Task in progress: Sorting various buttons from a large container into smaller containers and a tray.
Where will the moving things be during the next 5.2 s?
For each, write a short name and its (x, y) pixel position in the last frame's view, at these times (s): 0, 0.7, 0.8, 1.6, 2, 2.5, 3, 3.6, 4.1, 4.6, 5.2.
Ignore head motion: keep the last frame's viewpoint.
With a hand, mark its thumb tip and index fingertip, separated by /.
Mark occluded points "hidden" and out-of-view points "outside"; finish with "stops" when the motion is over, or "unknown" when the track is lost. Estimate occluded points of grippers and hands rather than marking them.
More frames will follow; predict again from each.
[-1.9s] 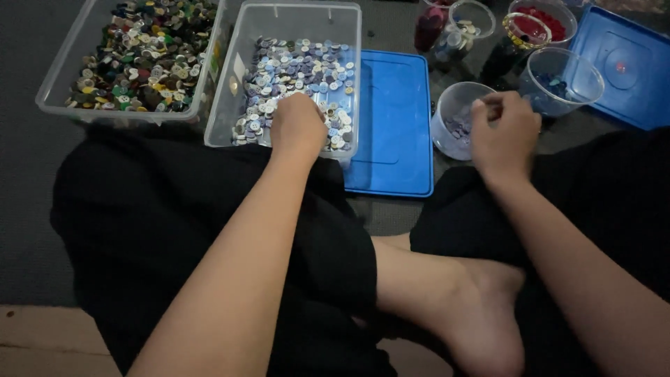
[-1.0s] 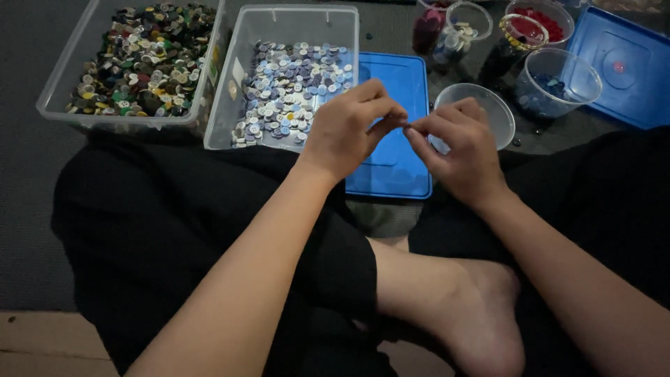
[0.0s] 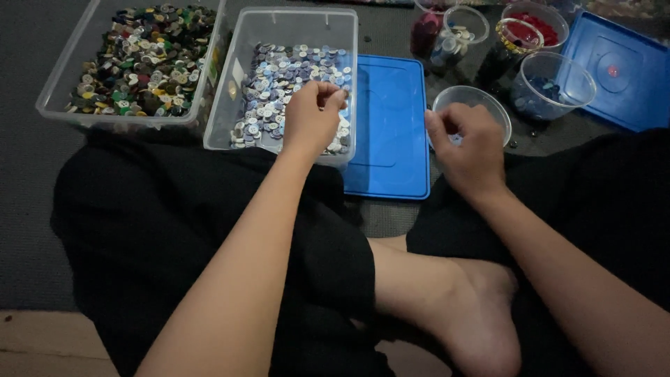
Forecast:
small purple button: (343, 91) (401, 128) (402, 131) hidden hidden hidden hidden hidden hidden hidden hidden
left hand: (340, 94)/(338, 97) (395, 126)/(396, 125) (396, 130)/(395, 132) (378, 148)/(381, 146) (380, 149)/(385, 149) (285, 120)/(279, 98) (296, 132)/(290, 129) (401, 126)/(398, 115) (317, 138)/(291, 139) (311, 111)/(314, 109) (295, 119)/(298, 119)
right hand: (432, 111)/(434, 129) (406, 135)/(401, 120) (409, 134)/(408, 128) (454, 110)/(458, 117) (450, 112)/(453, 120) (443, 116)/(448, 123) (436, 118)/(442, 125) (405, 137)/(409, 139) (438, 112)/(449, 144) (429, 115)/(440, 150) (422, 121)/(428, 142)

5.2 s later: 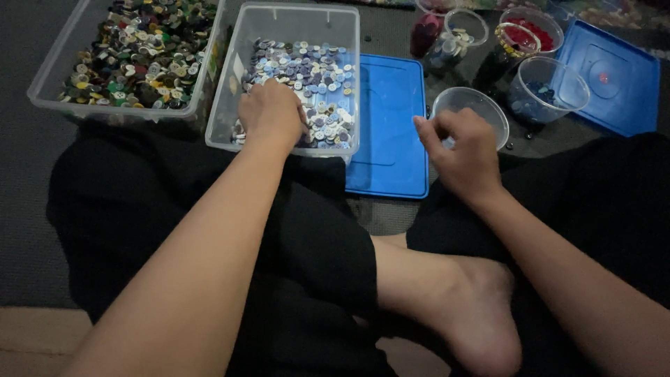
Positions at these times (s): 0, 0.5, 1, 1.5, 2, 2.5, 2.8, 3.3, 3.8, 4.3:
small purple button: hidden hidden hidden hidden hidden hidden (301, 90) (463, 97) hidden hidden
left hand: (294, 117)/(298, 117) (290, 117)/(299, 102) (294, 120)/(305, 125) (297, 124)/(305, 127) (295, 110)/(302, 113) (299, 96)/(301, 96) (301, 95)/(302, 95) (454, 97)/(453, 98) (384, 68)/(398, 58) (318, 146)/(325, 140)
right hand: (423, 121)/(427, 142) (324, 120)/(324, 113) (322, 117)/(327, 116) (327, 113)/(332, 108) (322, 124)/(326, 120) (332, 112)/(337, 102) (402, 92)/(402, 85) (466, 112)/(462, 100) (482, 119)/(480, 113) (448, 114)/(445, 109)

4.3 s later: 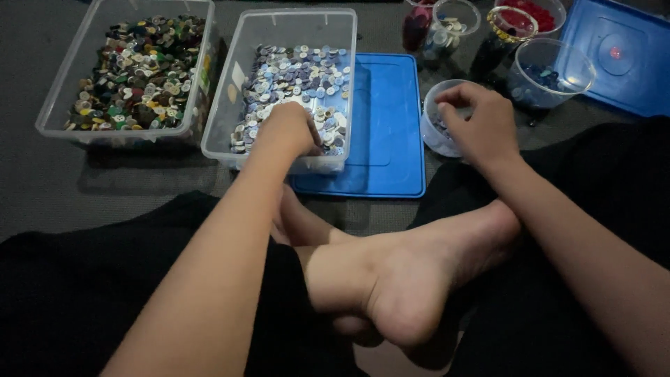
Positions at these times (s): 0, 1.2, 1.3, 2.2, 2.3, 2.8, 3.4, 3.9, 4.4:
small purple button: hidden (334, 91) (365, 72) hidden hidden hidden hidden hidden hidden
left hand: (314, 147)/(320, 141) (331, 93)/(332, 102) (366, 74)/(366, 87) (322, 152)/(313, 147) (317, 147)/(312, 142) (321, 122)/(319, 124) (400, 116)/(404, 102) (353, 115)/(363, 106) (301, 160)/(309, 149)
right hand: (442, 106)/(438, 101) (425, 105)/(423, 103) (422, 101)/(418, 98) (452, 91)/(459, 96) (454, 96)/(456, 97) (430, 109)/(428, 104) (416, 127)/(408, 116) (449, 107)/(454, 114) (439, 111)/(445, 142)

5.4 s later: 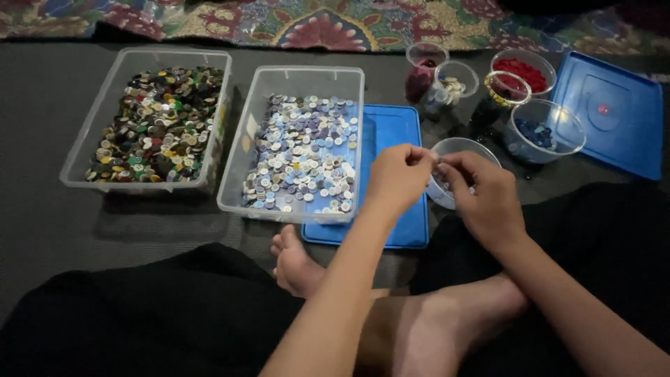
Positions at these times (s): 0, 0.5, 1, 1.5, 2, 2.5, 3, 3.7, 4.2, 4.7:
small purple button: hidden hidden hidden hidden (338, 164) (423, 168) hidden hidden hidden hidden
left hand: (424, 159)/(430, 165) (314, 193)/(323, 186) (313, 185)/(318, 182) (337, 202)/(345, 195) (335, 170)/(332, 171) (424, 172)/(423, 170) (430, 146)/(432, 146) (303, 206)/(309, 203) (299, 199)/(296, 197) (311, 205)/(298, 195)
right hand: (442, 167)/(439, 162) (448, 162)/(454, 176) (436, 168)/(443, 182) (431, 171)/(438, 183) (428, 169)/(433, 178) (429, 169)/(422, 163) (485, 151)/(482, 145) (332, 168)/(315, 152) (333, 191)/(332, 189) (371, 138)/(367, 137)

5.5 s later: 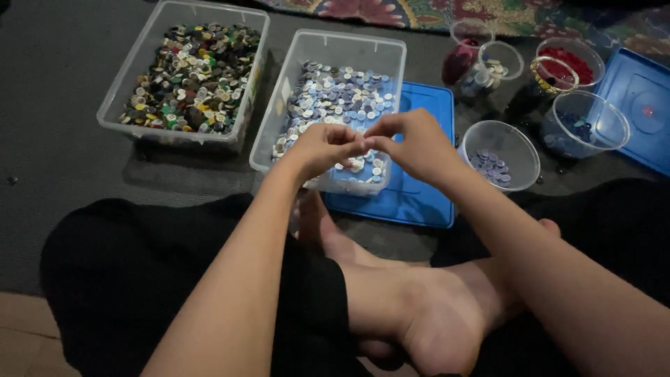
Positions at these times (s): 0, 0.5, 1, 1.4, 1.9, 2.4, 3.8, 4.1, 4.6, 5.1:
small purple button: hidden hidden hidden hidden hidden hidden (369, 114) (481, 110) hidden hidden
left hand: (366, 148)/(364, 150) (358, 184)/(351, 177) (381, 170)/(386, 162) (312, 153)/(329, 131) (340, 162)/(340, 163) (324, 149)/(331, 155) (347, 134)/(344, 132) (336, 135)/(342, 131) (496, 99)/(498, 87) (335, 150)/(336, 146)
right hand: (370, 142)/(365, 138) (520, 140)/(532, 127) (436, 143)/(425, 129) (386, 143)/(378, 133) (374, 171)/(371, 167) (383, 164)/(381, 161) (371, 117)/(370, 117) (487, 109)/(491, 121) (536, 126)/(538, 134) (525, 138)/(523, 134)

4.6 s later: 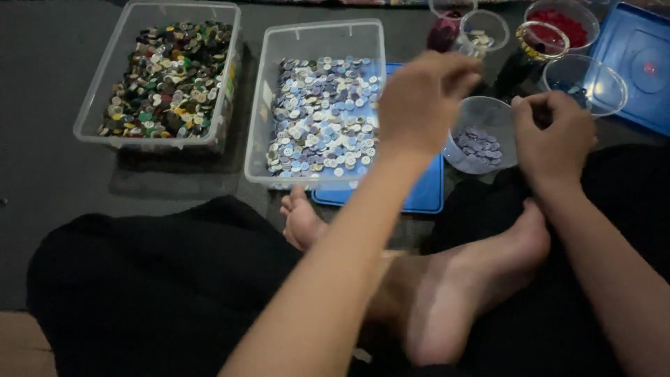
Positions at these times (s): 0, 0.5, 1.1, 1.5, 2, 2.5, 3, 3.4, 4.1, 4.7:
small dark button: hidden hidden hidden hidden (338, 143) (446, 125) hidden hidden hidden hidden
left hand: (474, 80)/(476, 66) (316, 144)/(318, 140) (315, 165)/(308, 163) (308, 162)/(302, 157) (334, 147)/(329, 146) (438, 134)/(445, 116) (318, 153)/(303, 146) (349, 159)/(355, 155) (348, 168)/(348, 166) (349, 160)/(349, 161)
right hand: (522, 103)/(526, 112) (510, 118)/(509, 113) (496, 128)/(491, 121) (489, 127)/(482, 129) (490, 112)/(484, 106) (452, 126)/(451, 116) (503, 122)/(506, 131) (490, 125)/(499, 124) (376, 169)/(376, 157) (370, 142)/(372, 144)

